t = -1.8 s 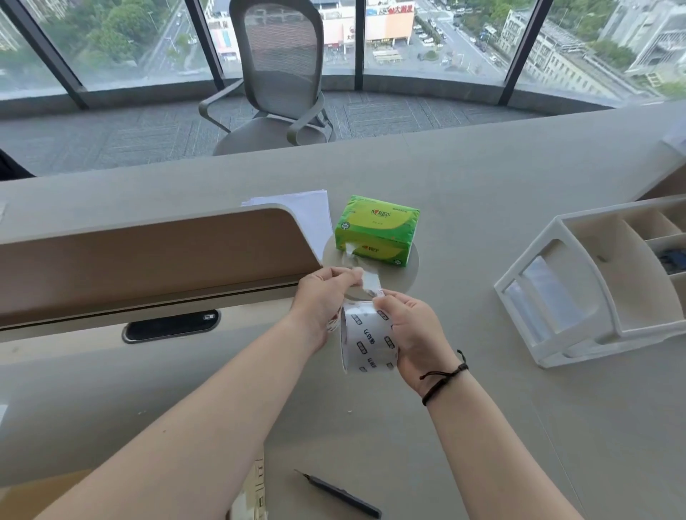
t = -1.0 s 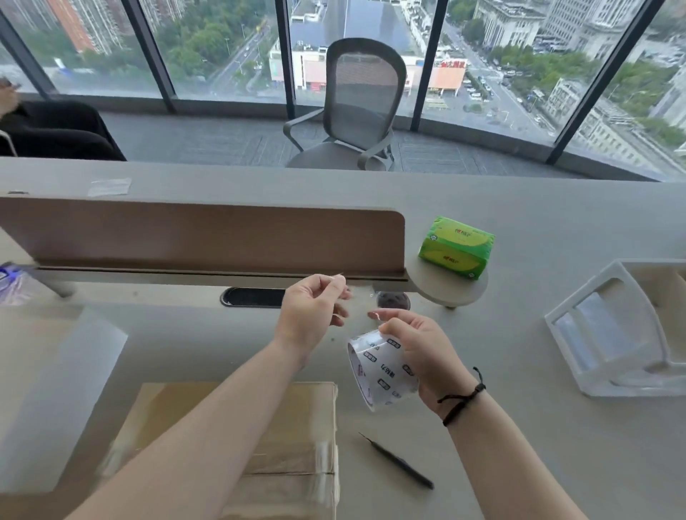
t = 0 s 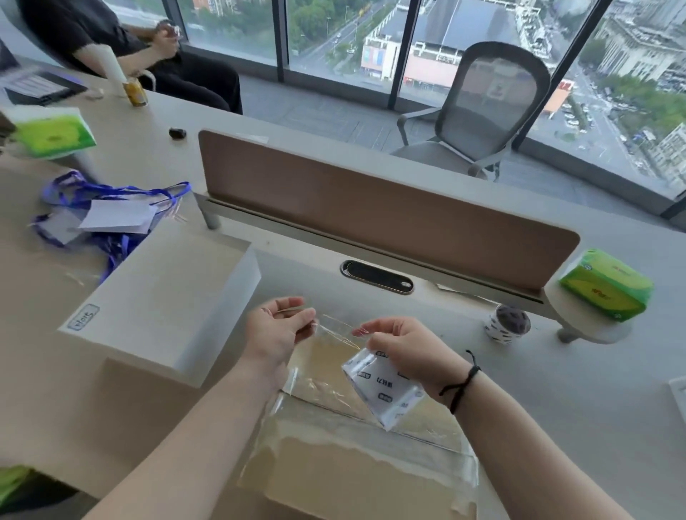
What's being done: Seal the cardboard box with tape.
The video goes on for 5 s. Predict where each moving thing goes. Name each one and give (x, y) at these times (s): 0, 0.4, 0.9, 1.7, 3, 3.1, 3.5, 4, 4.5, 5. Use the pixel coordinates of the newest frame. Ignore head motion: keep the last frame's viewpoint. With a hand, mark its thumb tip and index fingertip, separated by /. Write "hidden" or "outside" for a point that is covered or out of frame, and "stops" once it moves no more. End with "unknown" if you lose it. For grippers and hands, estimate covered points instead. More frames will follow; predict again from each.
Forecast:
roll of clear tape with printed white core: (383, 387) (336, 389) (344, 386) (327, 403) (294, 392) (293, 391) (298, 395) (298, 397) (286, 390) (290, 392)
left hand: (313, 315)/(302, 304) (265, 328)/(259, 323) (258, 379)/(255, 368) (273, 395)/(271, 387) (264, 384)/(264, 384) (267, 387)/(269, 386) (274, 391)/(274, 391) (272, 396)/(268, 355) (282, 425)/(302, 367) (282, 417)/(302, 371)
right hand: (370, 346)/(349, 337) (318, 346)/(302, 340) (328, 345)/(308, 334) (310, 366)/(287, 354) (268, 372)/(310, 382) (266, 370)/(309, 380) (275, 371)/(302, 387) (278, 376)/(300, 392) (268, 364)/(278, 379) (267, 362)/(284, 382)

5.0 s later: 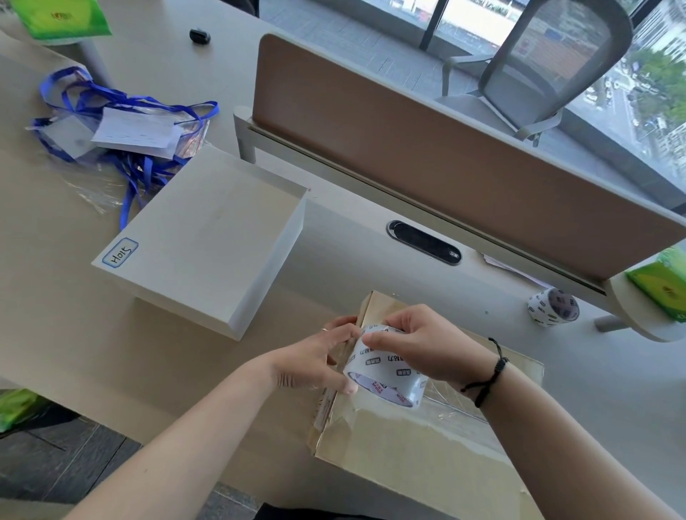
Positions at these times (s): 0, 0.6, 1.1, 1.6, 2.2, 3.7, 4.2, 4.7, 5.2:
roll of clear tape with printed white core: (386, 370) (397, 379) (432, 392) (435, 393) (430, 397) (450, 398) (490, 416) (506, 416) (531, 425)
left hand: (356, 388)/(374, 341) (353, 389)/(373, 345) (352, 390)/(370, 345) (368, 354)/(371, 347) (365, 357)/(376, 339) (366, 308)/(357, 307) (365, 308)/(348, 304) (368, 310)/(362, 319) (367, 309)/(357, 308)
right hand: (361, 335)/(375, 356) (372, 343)/(399, 368) (397, 359)/(440, 366) (401, 359)/(429, 378) (398, 367)/(431, 379) (418, 372)/(468, 386) (447, 390)/(510, 397) (485, 401)/(520, 423) (531, 417)/(545, 427)

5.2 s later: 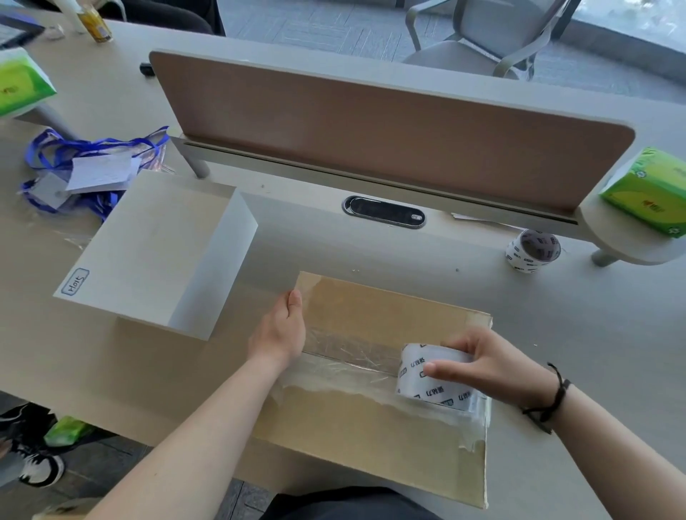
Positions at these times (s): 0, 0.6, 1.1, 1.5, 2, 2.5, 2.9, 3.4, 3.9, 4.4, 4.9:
roll of clear tape with printed white core: (434, 377) (457, 389) (454, 391) (451, 392) (445, 386) (489, 402) (497, 404) (543, 422) stops
left hand: (291, 290)/(295, 291) (296, 289)/(290, 283) (357, 384)/(316, 316) (380, 401)/(338, 320) (435, 435)/(402, 338) (436, 432)/(407, 338) (439, 434)/(410, 339) (440, 433)/(411, 337) (473, 452)/(447, 351) (475, 402)/(486, 365) (495, 399)/(504, 362)
right hand: (417, 370)/(463, 378) (422, 368)/(473, 383) (420, 369)/(471, 380) (414, 368)/(466, 378) (419, 369)/(459, 378) (446, 373)/(504, 386) (465, 379)/(516, 405) (495, 382)/(568, 393) (496, 386)/(560, 400) stops

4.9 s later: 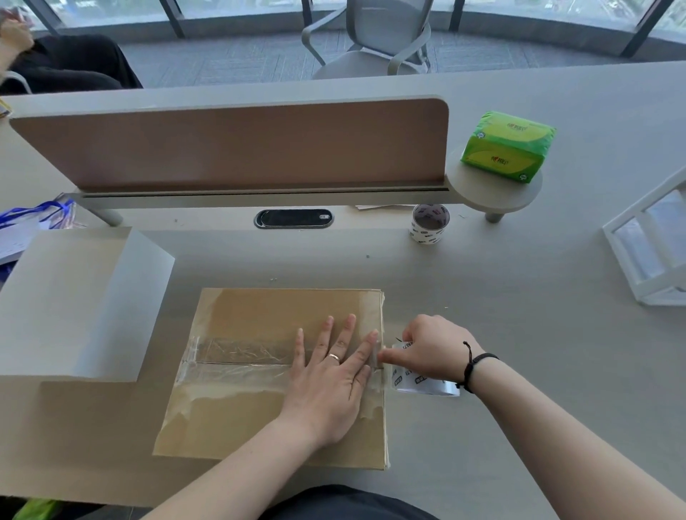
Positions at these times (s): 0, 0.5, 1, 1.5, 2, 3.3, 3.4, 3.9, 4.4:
roll of clear tape with printed white core: (421, 375) (424, 374) (435, 373) (440, 373) (427, 378) (426, 374) (426, 375) (420, 375) (416, 374)
left hand: (370, 363)/(379, 328) (378, 369)/(383, 329) (398, 394)/(392, 348) (394, 392)/(385, 353) (393, 395)/(388, 347) (382, 348)/(394, 329) (381, 347)/(394, 321) (386, 378)/(401, 335) (384, 355)/(398, 340)
right hand: (379, 351)/(425, 347) (391, 362)/(434, 355) (404, 359)/(450, 354) (408, 357)/(444, 355) (396, 363)/(430, 363) (402, 358)/(433, 361) (401, 358)/(433, 361) (399, 364)/(425, 365) (397, 366)/(424, 371)

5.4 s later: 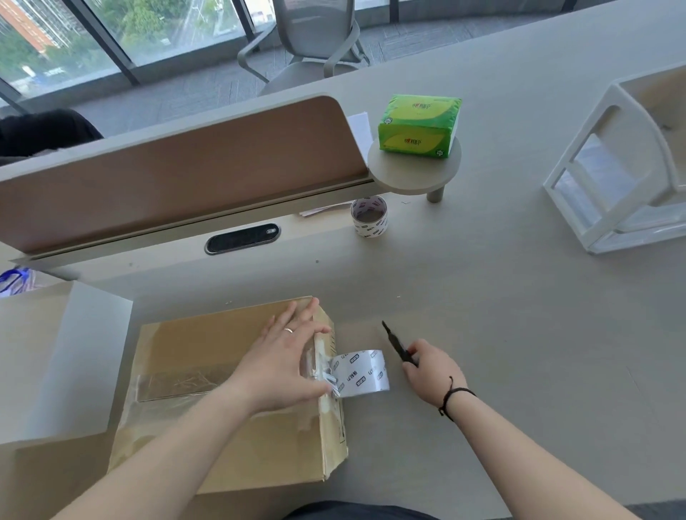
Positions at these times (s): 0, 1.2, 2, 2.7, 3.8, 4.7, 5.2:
roll of clear tape with printed white core: (358, 373) (362, 369) (364, 368) (371, 359) (383, 339) (425, 307) (415, 286)
black utility knife: (400, 346) (342, 383) (329, 378) (379, 435) (421, 425) stops
left hand: (330, 384)/(333, 333) (365, 351)/(358, 353) (365, 348)/(363, 352) (366, 343)/(363, 346) (390, 301)/(386, 308) (395, 298)/(395, 295) (395, 272)/(396, 267)
right hand: (410, 361)/(409, 354) (343, 397)/(346, 425) (335, 414)/(334, 419) (388, 450)/(394, 471) (386, 362)/(394, 312) (420, 330)/(437, 293) (393, 318)/(424, 289)

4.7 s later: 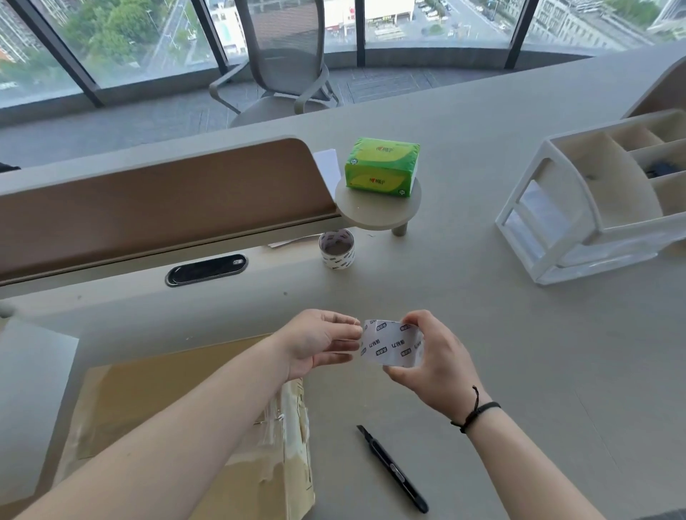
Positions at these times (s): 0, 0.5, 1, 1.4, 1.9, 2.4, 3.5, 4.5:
roll of clear tape with printed white core: (390, 343) (381, 322) (392, 259) (399, 251) (404, 247) (402, 244) (403, 246) (391, 247)
left hand: (361, 334)/(361, 331) (362, 307)/(362, 302) (373, 231)/(375, 231) (392, 210)/(399, 214) (397, 210)/(403, 210) (389, 209)/(399, 207) (372, 207)/(383, 196) (274, 296)/(284, 288)
right hand: (385, 366)/(401, 328) (359, 355)/(389, 324) (374, 260)/(397, 272) (390, 243)/(405, 256) (397, 240)/(411, 252) (393, 242)/(403, 255) (392, 243)/(401, 259) (355, 282)/(367, 281)

